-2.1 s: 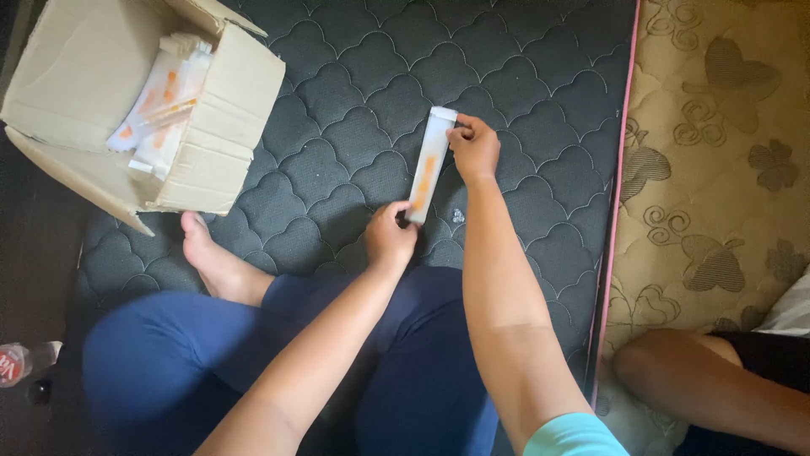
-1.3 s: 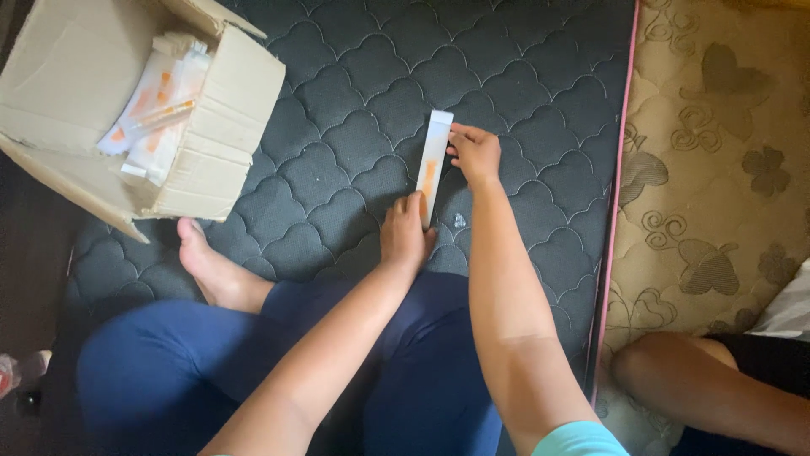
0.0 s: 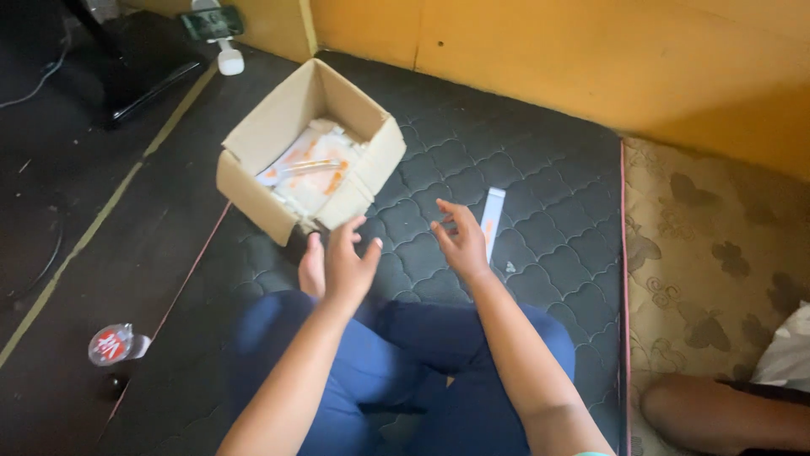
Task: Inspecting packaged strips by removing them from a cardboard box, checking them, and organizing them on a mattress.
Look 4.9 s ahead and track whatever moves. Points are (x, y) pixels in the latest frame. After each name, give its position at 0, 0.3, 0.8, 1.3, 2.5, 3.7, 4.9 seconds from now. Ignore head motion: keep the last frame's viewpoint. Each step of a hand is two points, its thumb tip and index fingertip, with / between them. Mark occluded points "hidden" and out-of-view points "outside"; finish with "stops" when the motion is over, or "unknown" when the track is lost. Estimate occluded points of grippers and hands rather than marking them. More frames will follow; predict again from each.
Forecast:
translucent plastic strip packet with orange print: hidden hidden hidden hidden (317, 162) (380, 190) (420, 195)
left hand: (376, 244)/(362, 218) (310, 197)/(293, 177) (335, 204)/(327, 192) (324, 213)/(317, 201) (305, 167)/(300, 151) (377, 223)/(373, 226) (386, 198)/(378, 189)
right hand: (434, 225)/(439, 202) (394, 229)/(396, 207) (333, 141)/(333, 130) (357, 173)/(359, 168) (331, 170)/(332, 167) (386, 181)/(386, 178) (458, 201)/(463, 197)

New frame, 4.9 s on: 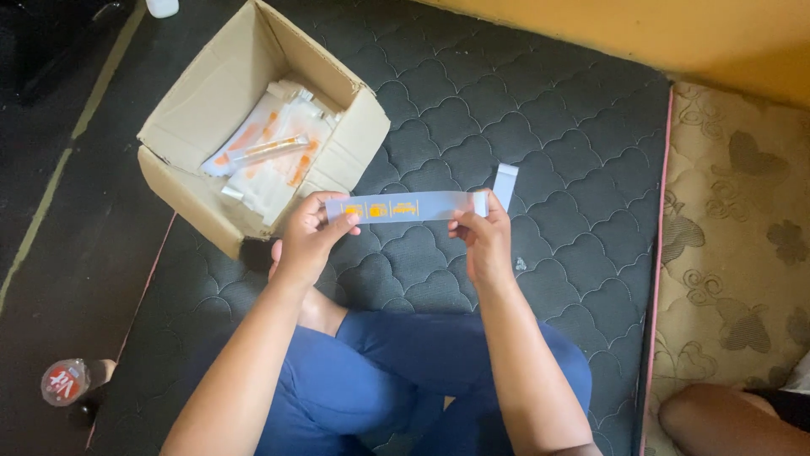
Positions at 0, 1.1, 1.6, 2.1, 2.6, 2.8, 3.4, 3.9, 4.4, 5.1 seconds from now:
translucent plastic strip packet with orange print: (405, 206) (381, 211) (361, 220) (355, 238) (348, 235) (355, 230) (381, 225) (394, 221) (403, 218) (416, 222)
left hand: (360, 216)/(351, 199) (324, 207)/(323, 193) (367, 227)/(370, 197) (394, 249)/(393, 216) (385, 237)/(383, 213) (377, 229)/(374, 207) (363, 222)/(362, 203) (349, 214)/(349, 195) (335, 208)/(335, 190) (340, 211)/(339, 195)
right hand: (456, 213)/(462, 206) (445, 223)/(438, 202) (417, 232)/(412, 214) (395, 251)/(391, 229) (402, 247)/(398, 229) (414, 241)/(409, 223) (442, 232)/(440, 213) (458, 230)/(457, 210) (465, 228)/(463, 206) (441, 234)/(434, 201)

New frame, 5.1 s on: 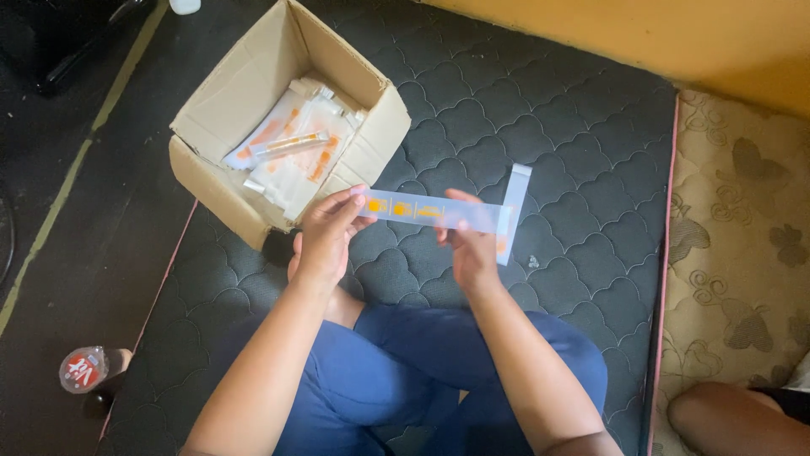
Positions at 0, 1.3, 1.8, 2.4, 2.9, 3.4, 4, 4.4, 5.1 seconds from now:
translucent plastic strip packet with orange print: (434, 212) (464, 234) (458, 228) (453, 221) (446, 216) (438, 207) (448, 188) (461, 218) (446, 241)
left hand: (361, 200)/(359, 185) (398, 221)/(398, 212) (388, 216)/(387, 206) (380, 210)/(378, 200) (376, 208)/(374, 198) (369, 201)/(367, 193) (383, 212)/(380, 203) (437, 281)/(438, 265) (458, 207)/(471, 216)
right hand: (460, 223)/(452, 193) (420, 226)/(419, 209) (430, 221)/(430, 205) (443, 215)/(438, 201) (453, 212)/(447, 198) (463, 207)/(457, 190) (498, 187)/(495, 184) (486, 183)/(484, 179) (468, 193)/(469, 190)

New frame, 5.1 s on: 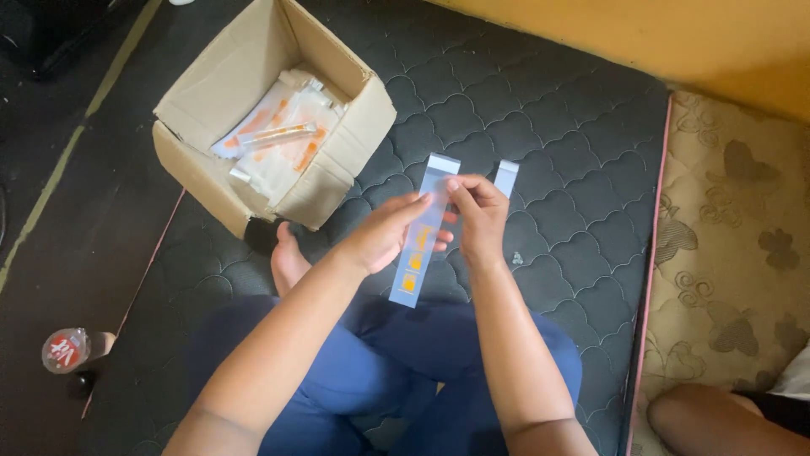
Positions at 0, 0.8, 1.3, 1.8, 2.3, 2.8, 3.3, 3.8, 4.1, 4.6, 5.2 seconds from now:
translucent plastic strip packet with orange print: (424, 229) (438, 234) (442, 232) (429, 199) (421, 203) (435, 216) (442, 228) (444, 228) (448, 223) (425, 198) (420, 188)
left hand: (433, 195)/(448, 205) (440, 251)/(452, 256) (435, 295)/(446, 284) (425, 266)/(435, 266) (423, 268)/(430, 271) (430, 281)/(442, 273) (434, 290)/(446, 281) (435, 289)/(446, 279) (430, 284)/(439, 275) (376, 202)/(378, 204) (354, 185)/(356, 186)
right hand: (448, 183)/(449, 180) (455, 183)/(456, 184) (468, 184)/(466, 182) (419, 257)/(414, 221) (422, 259)/(415, 213) (430, 226)/(436, 187) (448, 205)/(458, 176) (453, 200)/(461, 174) (460, 195)/(470, 175) (485, 195)/(489, 186) (473, 197)/(475, 195)

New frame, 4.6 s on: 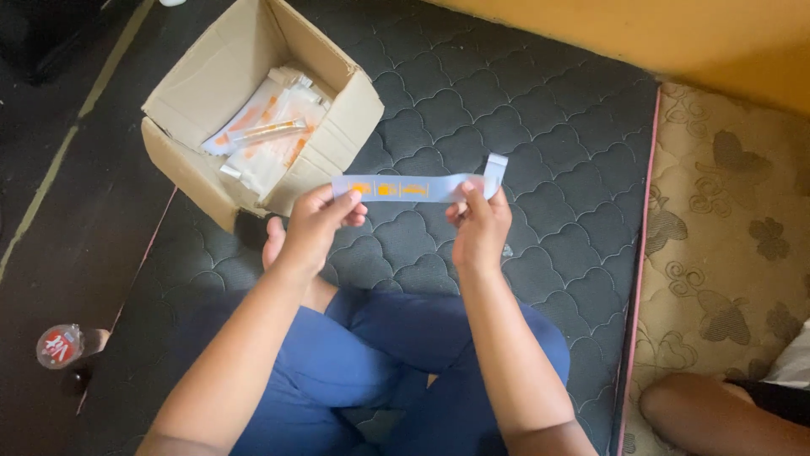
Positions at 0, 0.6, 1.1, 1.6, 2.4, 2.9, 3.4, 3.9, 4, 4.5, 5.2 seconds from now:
translucent plastic strip packet with orange print: (408, 189) (403, 179) (404, 186) (389, 180) (382, 183) (345, 199) (351, 208) (354, 207) (351, 206) (356, 203) (367, 200)
left hand: (359, 193)/(361, 196) (338, 177)/(341, 179) (349, 186)/(349, 179) (337, 182)/(328, 161) (329, 174)/(338, 154) (374, 206)/(379, 179) (387, 215)/(391, 199) (384, 211)/(389, 196) (385, 210)/(388, 196) (377, 204)/(379, 188) (361, 193)/(368, 181)
right hand: (467, 185)/(471, 177) (455, 187)/(458, 186) (452, 188)/(477, 163) (448, 182)/(457, 171) (441, 186)/(448, 180) (406, 213)/(411, 204) (392, 220)/(400, 205) (396, 220)/(403, 205) (398, 220)/(405, 204) (410, 216)/(415, 200) (426, 212)/(430, 194)

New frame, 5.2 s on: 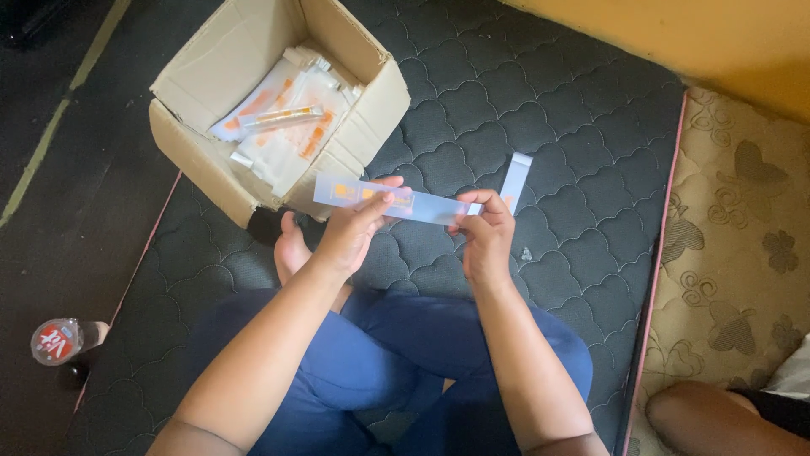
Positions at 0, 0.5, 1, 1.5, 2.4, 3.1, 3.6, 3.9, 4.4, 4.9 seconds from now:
translucent plastic strip packet with orange print: (397, 203) (416, 198) (425, 195) (427, 194) (466, 204) (466, 219) (469, 218) (459, 216) (465, 215) (458, 205)
left hand: (395, 197)/(400, 182) (379, 188)/(384, 172) (364, 177)/(371, 163) (364, 177)/(369, 163) (385, 192)/(390, 183) (411, 220)/(413, 208) (408, 216)/(408, 204) (403, 212)/(403, 200) (397, 204)/(396, 194) (378, 191)/(379, 181)
right hand: (458, 218)/(463, 199) (478, 215)/(482, 196) (486, 212)/(490, 194) (490, 210)/(493, 193) (433, 212)/(431, 188) (414, 219)/(415, 201) (420, 214)/(418, 198) (427, 211)/(424, 195) (434, 209)/(429, 193) (446, 204)/(439, 188)

